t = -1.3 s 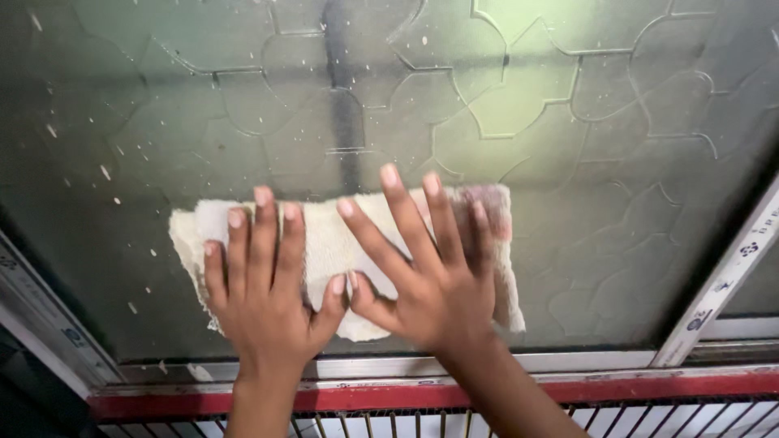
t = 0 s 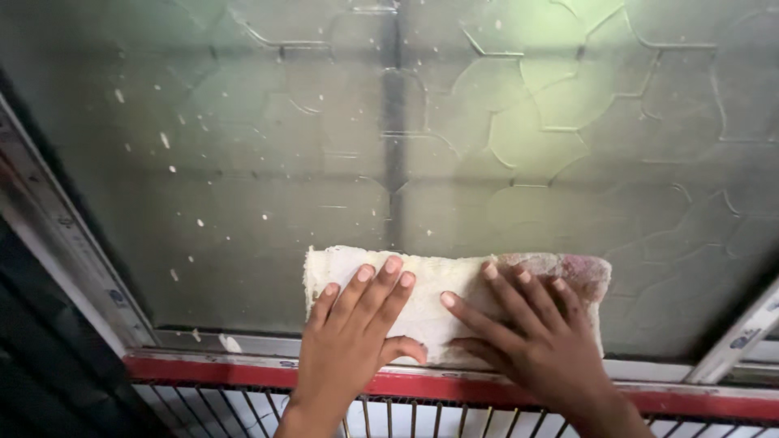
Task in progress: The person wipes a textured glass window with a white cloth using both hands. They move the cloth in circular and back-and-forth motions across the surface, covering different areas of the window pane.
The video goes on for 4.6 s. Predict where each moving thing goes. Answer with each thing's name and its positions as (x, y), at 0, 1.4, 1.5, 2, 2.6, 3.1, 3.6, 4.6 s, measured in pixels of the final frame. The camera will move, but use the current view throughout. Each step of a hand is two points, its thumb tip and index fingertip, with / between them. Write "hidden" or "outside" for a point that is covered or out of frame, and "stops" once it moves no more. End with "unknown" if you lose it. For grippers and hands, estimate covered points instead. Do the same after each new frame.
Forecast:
white cloth with pink markings: (455, 309) (505, 291) (481, 296) (336, 235) (408, 209) (316, 247) (247, 222) (359, 276)
left hand: (430, 353)/(406, 272) (473, 339)/(463, 252) (453, 341)/(432, 256) (322, 293)/(261, 188) (379, 283)/(342, 166) (269, 296)/(243, 210) (195, 260)/(151, 174) (328, 318)/(292, 247)
right hand: (463, 346)/(452, 299) (521, 338)/(530, 282) (501, 341)/(504, 285) (374, 285)/(351, 219) (438, 268)/(435, 186) (338, 295)/(325, 231) (295, 269)/(256, 197) (374, 322)/(376, 254)

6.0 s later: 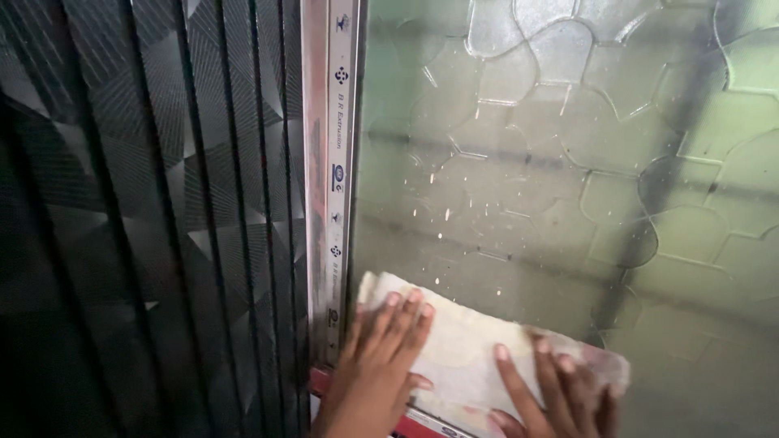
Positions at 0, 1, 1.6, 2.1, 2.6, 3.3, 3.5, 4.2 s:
white cloth with pink markings: (481, 363) (557, 303) (460, 321) (461, 227) (501, 217) (484, 241) (482, 218) (507, 139)
left hand: (426, 379)/(426, 306) (494, 331)/(494, 244) (426, 321)/(384, 247) (427, 228)/(381, 150) (473, 218)/(442, 141) (451, 235)/(423, 168) (445, 208)/(420, 144) (470, 134)/(444, 64)
right hand: (493, 408)/(508, 353) (574, 340)/(596, 279) (463, 349)/(487, 286) (465, 243)/(494, 177) (510, 241)/(547, 182) (486, 266)/(524, 205) (484, 237)/(522, 177) (509, 150)/(551, 89)

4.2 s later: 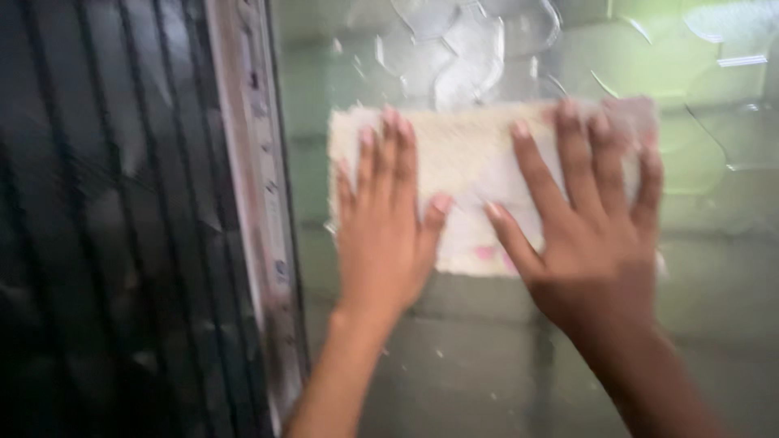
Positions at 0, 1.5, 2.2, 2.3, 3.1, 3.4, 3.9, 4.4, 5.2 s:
white cloth with pink markings: (489, 191) (376, 27) (391, 39) (384, 18) outside outside outside outside outside
left hand: (446, 193)/(400, 124) (315, 31)/outside (331, 48)/outside (323, 32)/outside outside outside outside outside outside
right hand: (495, 203)/(525, 127) (385, 60)/outside (404, 77)/outside (398, 56)/outside outside outside outside outside (190, 233)/(117, 215)

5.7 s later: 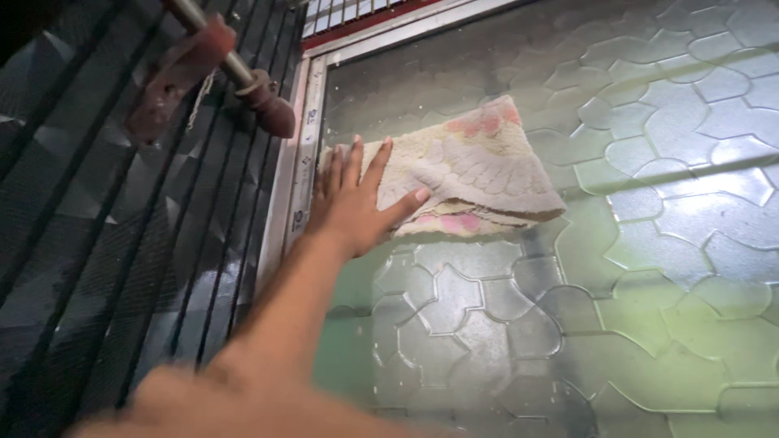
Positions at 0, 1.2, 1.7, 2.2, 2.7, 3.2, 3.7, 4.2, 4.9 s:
white cloth with pink markings: (436, 174) (439, 181) (438, 184) (440, 184) (443, 188) (444, 192) (452, 192) (450, 183) (437, 149)
left hand: (425, 201)/(385, 139) (423, 201)/(380, 145) (423, 201)/(371, 147) (421, 205)/(371, 151) (420, 207)/(371, 153) (421, 210)/(369, 157) (424, 208)/(370, 154) (430, 197)/(375, 147) (420, 158)/(372, 117)
right hand: outside/(174, 407) (468, 169)/(461, 127) (467, 173)/(461, 127) (464, 174)/(460, 125) (461, 179)/(466, 132) (465, 180)/(479, 140) (464, 184)/(478, 162) (465, 179)/(464, 134) (456, 136)/(440, 104)

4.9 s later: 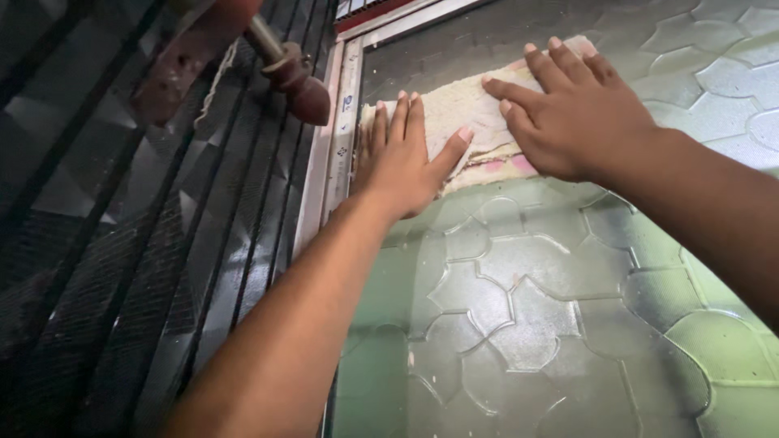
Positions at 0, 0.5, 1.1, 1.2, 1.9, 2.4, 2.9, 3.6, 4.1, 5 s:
white cloth with pink markings: (487, 128) (511, 128) (513, 108) (506, 106) (540, 102) (506, 86) (494, 86) (508, 94) (482, 78) (479, 106)
left hand: (467, 138)/(409, 94) (485, 155)/(444, 101) (486, 125)/(427, 86) (486, 121)/(435, 88) (487, 114)/(456, 80) (462, 96)/(430, 70) (459, 98)/(429, 72) (464, 105)/(428, 76) (465, 86)/(440, 58) (449, 124)/(422, 88)
right hand: (512, 110)/(491, 75) (553, 155)/(540, 107) (550, 133)/(537, 81) (547, 125)/(537, 74) (578, 122)/(569, 70) (534, 105)/(530, 61) (528, 93)/(526, 52) (524, 107)/(525, 60) (501, 83)/(490, 44) (497, 120)/(486, 72)

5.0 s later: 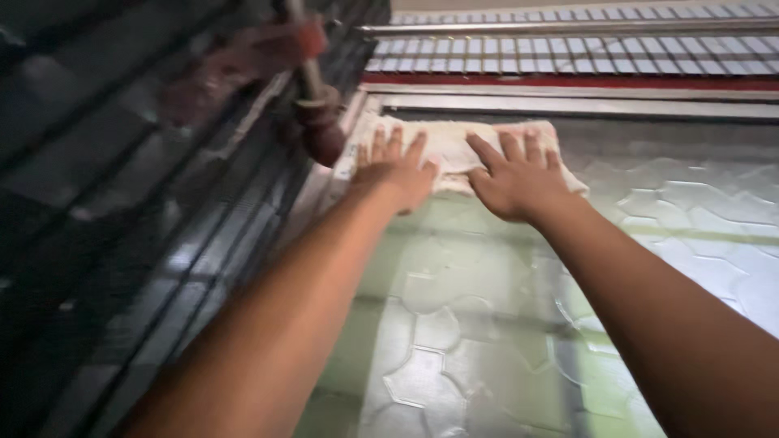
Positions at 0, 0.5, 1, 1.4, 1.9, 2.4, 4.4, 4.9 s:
white cloth with pink markings: (463, 158) (468, 171) (476, 187) (444, 178) (466, 182) (471, 199) (477, 233) (500, 238)
left hand: (437, 163)/(421, 130) (450, 179)/(432, 147) (443, 192)/(430, 157) (420, 182)/(409, 151) (440, 178)/(428, 152) (437, 213)/(411, 167) (448, 240)/(413, 192) (469, 251)/(435, 201)
right hand: (474, 172)/(474, 135) (485, 186)/(488, 153) (484, 207)/(486, 166) (460, 191)/(456, 153) (493, 201)/(499, 196) (483, 218)/(479, 178) (492, 228)/(498, 225) (524, 244)/(514, 206)

